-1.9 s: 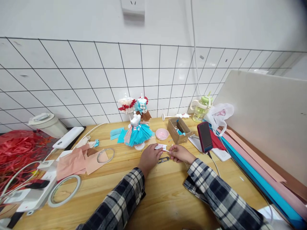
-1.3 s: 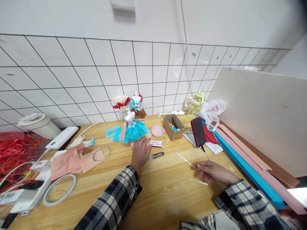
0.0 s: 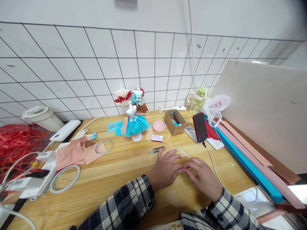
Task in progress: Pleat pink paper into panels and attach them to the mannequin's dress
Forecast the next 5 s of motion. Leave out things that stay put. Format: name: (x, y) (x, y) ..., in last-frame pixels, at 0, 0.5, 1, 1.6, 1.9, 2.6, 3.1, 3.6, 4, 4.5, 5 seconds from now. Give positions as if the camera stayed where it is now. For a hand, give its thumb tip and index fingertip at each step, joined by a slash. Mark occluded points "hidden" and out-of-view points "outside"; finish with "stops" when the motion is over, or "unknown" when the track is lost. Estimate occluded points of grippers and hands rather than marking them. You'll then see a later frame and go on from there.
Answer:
white tape strip: (183, 169) (174, 156) (172, 159) (163, 159) (156, 162) (152, 164) (149, 166) (144, 169) (142, 169) (141, 171) (140, 173)
left hand: (180, 170)/(183, 170) (172, 157)/(175, 157) (174, 175)/(170, 173) (155, 171)/(157, 169) (148, 186)/(153, 180) (146, 175)/(149, 179) (143, 167)/(144, 171) (143, 169)/(143, 175) (138, 164)/(140, 172) (136, 162)/(138, 169) (141, 170)/(141, 170)
right hand: (185, 169)/(185, 171) (180, 156)/(177, 152) (193, 147)/(175, 145) (173, 162)/(173, 156) (154, 170)/(148, 156) (153, 163)/(153, 163) (146, 168)/(143, 169) (147, 168)/(145, 170) (146, 169)/(144, 170) (146, 165)/(153, 153) (140, 183)/(148, 151)

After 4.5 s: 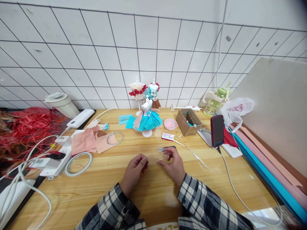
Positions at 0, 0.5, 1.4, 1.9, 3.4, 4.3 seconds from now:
left hand: (147, 158)/(148, 165) (153, 167)/(152, 167) (154, 169)/(150, 159) (154, 166)/(153, 170) (153, 162)/(152, 165) (153, 165)/(153, 168)
right hand: (157, 162)/(165, 151) (150, 179)/(161, 148) (155, 169)/(156, 169) (156, 162)/(157, 162) (155, 164)/(152, 163) (155, 164)/(152, 163)

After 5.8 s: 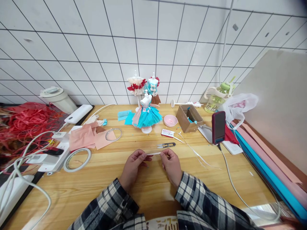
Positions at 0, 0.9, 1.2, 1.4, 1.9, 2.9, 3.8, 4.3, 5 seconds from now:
white tape strip: (153, 154) (159, 150) (184, 136) (197, 112) hidden hidden hidden hidden hidden
left hand: (146, 154)/(143, 157) (139, 151)/(139, 152) (139, 150)/(140, 151) (140, 150)/(140, 151) (140, 150)/(140, 151) (139, 154)/(138, 147) (152, 161)/(148, 159) (148, 156)/(150, 162) (151, 160)/(152, 152)
right hand: (161, 152)/(162, 155) (167, 150)/(168, 152) (191, 134)/(192, 136) (204, 111)/(204, 113) (185, 122)/(182, 116) (158, 150)/(155, 151) (156, 154)/(154, 154) (157, 153)/(154, 152) (167, 147)/(165, 146)

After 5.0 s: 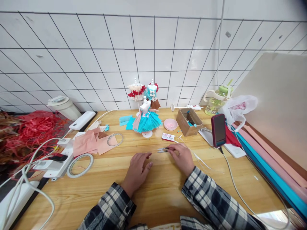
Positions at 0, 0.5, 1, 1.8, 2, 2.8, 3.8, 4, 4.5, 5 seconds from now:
pink paper piece: (107, 144) (107, 144) (107, 144) (107, 144) (107, 144) hidden (136, 157) stops
thin tape ring: (115, 139) (115, 139) (115, 139) (115, 139) (115, 139) hidden (118, 149) stops
left hand: (152, 164)/(152, 157) (167, 164)/(166, 162) (166, 163)/(167, 158) (135, 165)/(137, 161) (116, 162)/(118, 157) unknown
right hand: (167, 151)/(166, 151) (169, 151)/(169, 152) (172, 151)/(171, 151) (177, 151)/(171, 146) (173, 155)/(167, 152) (180, 147)/(176, 144) (174, 140)/(174, 141) (175, 139)/(175, 140) (177, 140)/(174, 139) (177, 141)/(173, 137)

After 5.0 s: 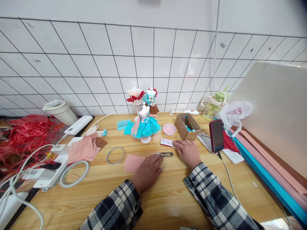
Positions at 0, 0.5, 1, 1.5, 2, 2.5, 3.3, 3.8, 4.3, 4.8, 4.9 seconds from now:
pink paper piece: (134, 164) (134, 164) (134, 164) (134, 164) (134, 164) (132, 164) (145, 161) (145, 163) (151, 152) (144, 166) (144, 166)
left hand: (161, 169)/(164, 160) (161, 168)/(164, 159) (168, 162)/(170, 153) (169, 156)/(168, 153) (167, 154)/(168, 150) (126, 149)/(128, 147) (144, 163)/(146, 161) (144, 168)/(143, 165) (133, 158)/(141, 172) (142, 169)/(146, 160) (143, 169)/(147, 160)
right hand: (176, 146)/(172, 142) (194, 158)/(193, 155) (182, 145)/(179, 144) (178, 144)/(177, 145) (184, 147)/(182, 145) (152, 175)/(150, 171) (154, 160)/(151, 164) (151, 164)/(149, 153) (157, 159)/(155, 152) (157, 162)/(151, 156) (157, 159)/(152, 154)

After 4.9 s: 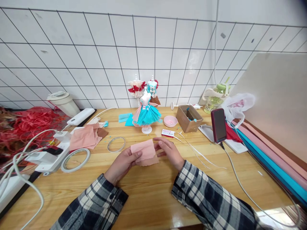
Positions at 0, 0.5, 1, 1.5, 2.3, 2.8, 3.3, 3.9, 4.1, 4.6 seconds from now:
left hand: (143, 153)/(147, 147) (143, 153)/(146, 145) (140, 153)/(142, 150) (143, 156)/(144, 152) (144, 153)/(142, 151) (144, 152)/(141, 151) (141, 152)/(140, 149) (141, 151)/(139, 146) (141, 151)/(139, 147) (142, 151)/(140, 145)
right hand: (157, 144)/(152, 141) (149, 153)/(149, 151) (154, 151)/(151, 147) (156, 152)/(150, 150) (150, 153)/(152, 149) (149, 155)/(150, 148) (152, 151)/(149, 148) (154, 149)/(151, 148) (152, 149)/(150, 145) (150, 151)/(152, 150)

